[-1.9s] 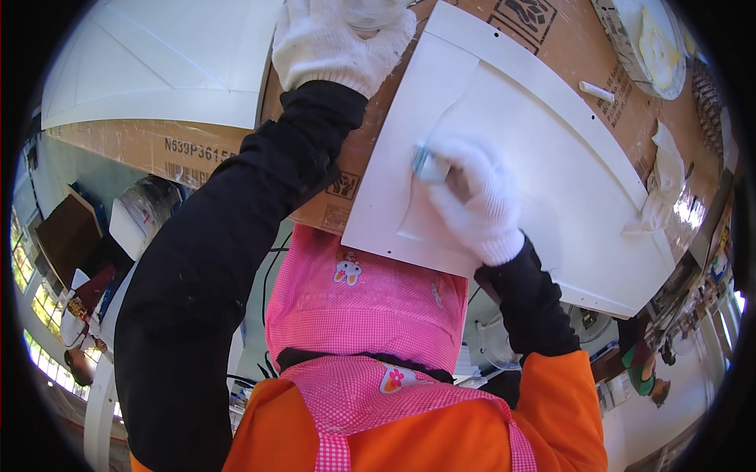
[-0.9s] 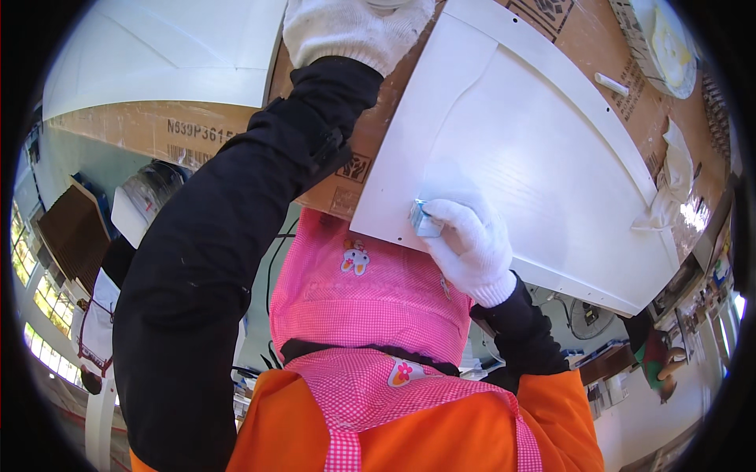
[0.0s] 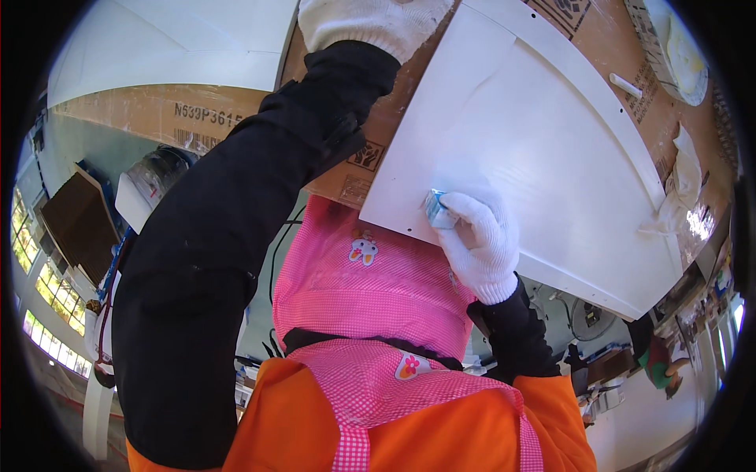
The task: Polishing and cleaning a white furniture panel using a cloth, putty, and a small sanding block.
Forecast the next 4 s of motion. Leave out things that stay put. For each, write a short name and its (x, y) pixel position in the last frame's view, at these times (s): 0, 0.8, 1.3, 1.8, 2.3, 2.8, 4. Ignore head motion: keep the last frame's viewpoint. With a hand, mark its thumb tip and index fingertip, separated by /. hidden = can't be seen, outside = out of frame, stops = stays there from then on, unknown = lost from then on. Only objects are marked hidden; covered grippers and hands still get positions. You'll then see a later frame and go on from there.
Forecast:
small blue sanding block: (439, 209) (442, 196) (426, 209) (441, 199) (446, 165) (558, 100) (615, 340)
white cloth: (680, 189) (680, 189) (680, 189) (680, 189) (680, 189) (680, 189) (527, 210)
left hand: outside outside outside outside outside outside (581, 285)/(613, 229)
right hand: (441, 218)/(449, 194) (440, 215)/(446, 190) (437, 221)/(432, 201) (446, 208)/(447, 183) (449, 172)/(458, 141) (551, 104)/(568, 88) (641, 342)/(639, 316)

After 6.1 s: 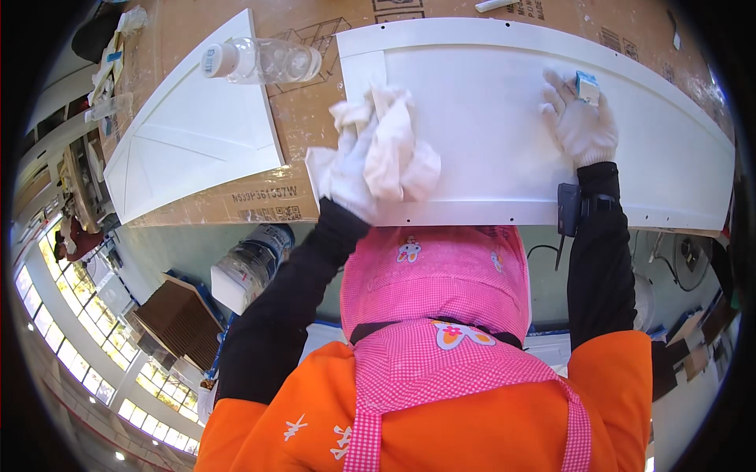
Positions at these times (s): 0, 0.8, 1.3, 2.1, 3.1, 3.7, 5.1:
small blue sanding block: (586, 87) (586, 90) (583, 86) (580, 84) (591, 85) (584, 82) (679, 212)
white cloth: (387, 147) (410, 148) (381, 70) (399, 204) (378, 265) (481, 229) (425, 206)
left hand: (393, 156)/(391, 117) (415, 153)/(413, 118) (393, 82)/(402, 63) (415, 232)/(414, 207) (371, 271)/(370, 260) (471, 244)/(469, 220) (415, 179)/(401, 170)
right hand: (603, 95)/(569, 81) (604, 95)/(569, 80) (604, 95)/(565, 76) (599, 91)/(562, 75) (603, 91)/(569, 77) (598, 84)/(567, 72) (686, 212)/(670, 191)

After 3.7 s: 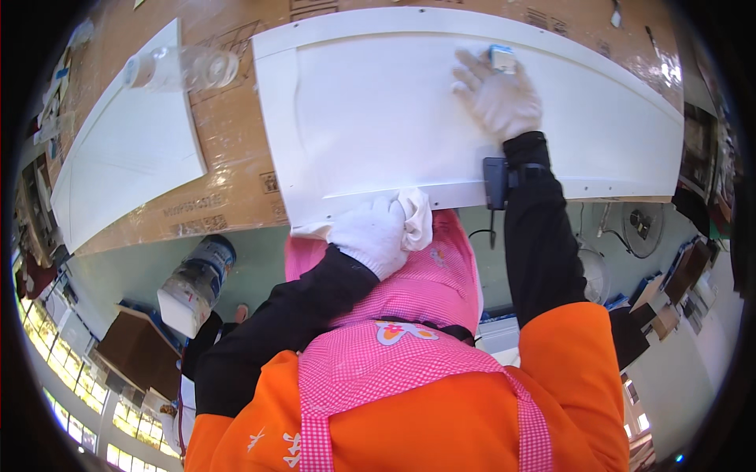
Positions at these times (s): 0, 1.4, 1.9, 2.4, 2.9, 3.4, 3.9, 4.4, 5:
long white furniture panel: (472, 112) (472, 112) (472, 112) (472, 112) (472, 112) (490, 108) (515, 115) (547, 121) (578, 129)
small blue sanding block: (502, 58) (621, 178) (665, 179) (666, 188) (664, 185) (657, 198) (629, 204) (691, 162) (679, 122)
white cloth: (408, 219) (328, 204) (396, 192) (596, 168) (653, 61) stops
left hand: (397, 235)/(391, 211) (332, 176)/(317, 169) (430, 153)/(409, 143) (616, 163)/(615, 156) (673, 46)/(663, 43) (564, 61)/(547, 33) (573, 66)/(560, 40) (575, 112)/(577, 77) (529, 142)/(512, 121)
right hand: (518, 59)/(483, 49) (630, 177)/(610, 159) (671, 183)/(657, 166) (669, 188)/(659, 183) (666, 183)/(658, 180) (661, 197)/(653, 194) (634, 204)/(623, 199) (690, 164)/(692, 158) (679, 126)/(681, 119)

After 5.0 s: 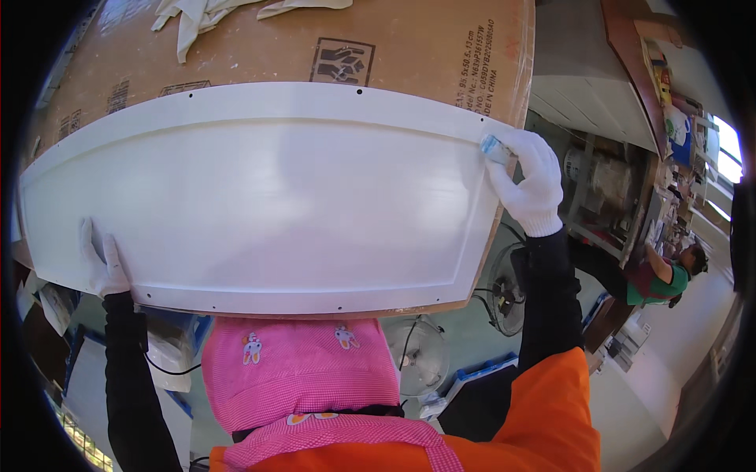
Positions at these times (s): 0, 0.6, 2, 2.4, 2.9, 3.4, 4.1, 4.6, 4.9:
small blue sanding block: (495, 150) (484, 146) (425, 136) (479, 147) (418, 285) (436, 136) (403, 135) (353, 125) (294, 123)
right hand: (497, 160)/(499, 141) (486, 153)/(489, 134) (433, 148)/(428, 121) (481, 156)/(481, 134) (402, 307)/(396, 283) (433, 147)/(443, 119) (402, 149)/(402, 123) (358, 138)/(352, 110) (307, 136)/(291, 106)

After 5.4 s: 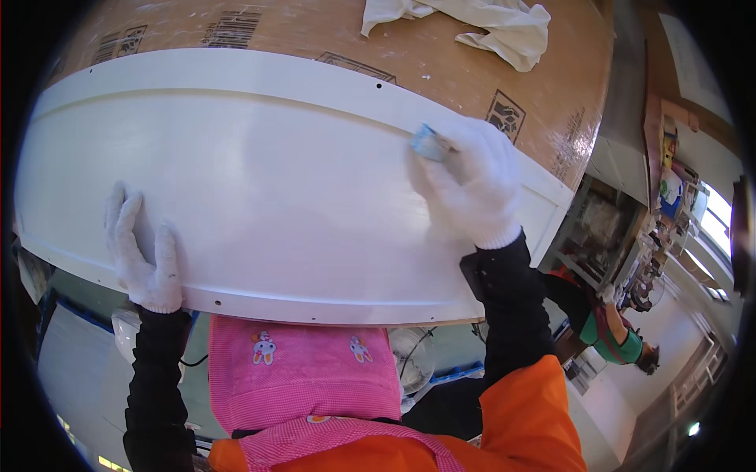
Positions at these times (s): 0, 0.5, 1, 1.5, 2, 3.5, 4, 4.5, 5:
small blue sanding block: (429, 144) (412, 137) (356, 118) (279, 96) (265, 90) (69, 100) (53, 107) hidden hidden
left hand: (157, 229)/(132, 193) (160, 234)/(138, 202) (123, 436)/(141, 411) outside/(171, 461) (99, 428)/(100, 411) unknown
right hand: (429, 155)/(436, 130) (414, 151)/(417, 121) (356, 134)/(351, 103) (283, 108)/(269, 76) (270, 107)/(253, 77) (76, 108)/(64, 94) unknown

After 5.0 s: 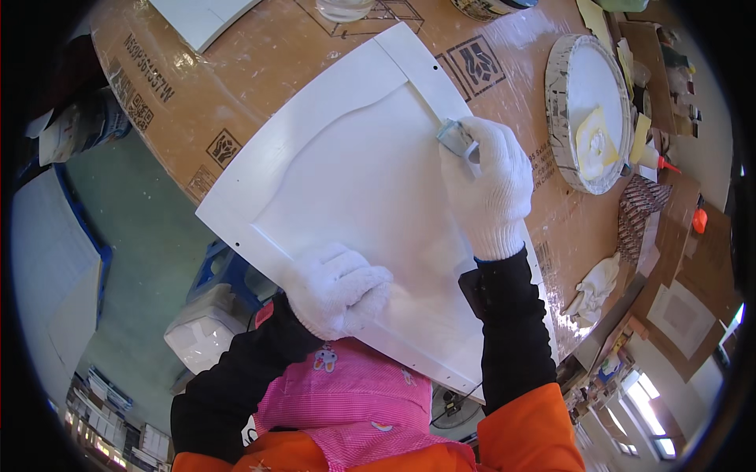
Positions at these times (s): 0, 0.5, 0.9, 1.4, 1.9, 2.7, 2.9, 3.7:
long white furniture panel: (437, 271) (437, 271) (437, 271) (444, 273) (482, 302) (445, 316) (442, 300) (465, 341)
small blue sanding block: (456, 139) (503, 230) (527, 371) (449, 390) (466, 399) (441, 437) (443, 432) (490, 404)
left hand: (377, 283)/(381, 277) (364, 266)/(367, 262) (460, 344)/(453, 328) (522, 285)/(531, 254) (560, 379)/(574, 352) (426, 397)/(444, 400) (415, 376)/(435, 367) (531, 318)/(545, 299)
right hand: (443, 138)/(457, 123) (497, 233)/(513, 223) (524, 369)/(524, 367) (451, 394)/(448, 386) (468, 403)/(461, 398) (440, 442)/(439, 434) (441, 437)/(442, 429) (488, 410)/(488, 404)

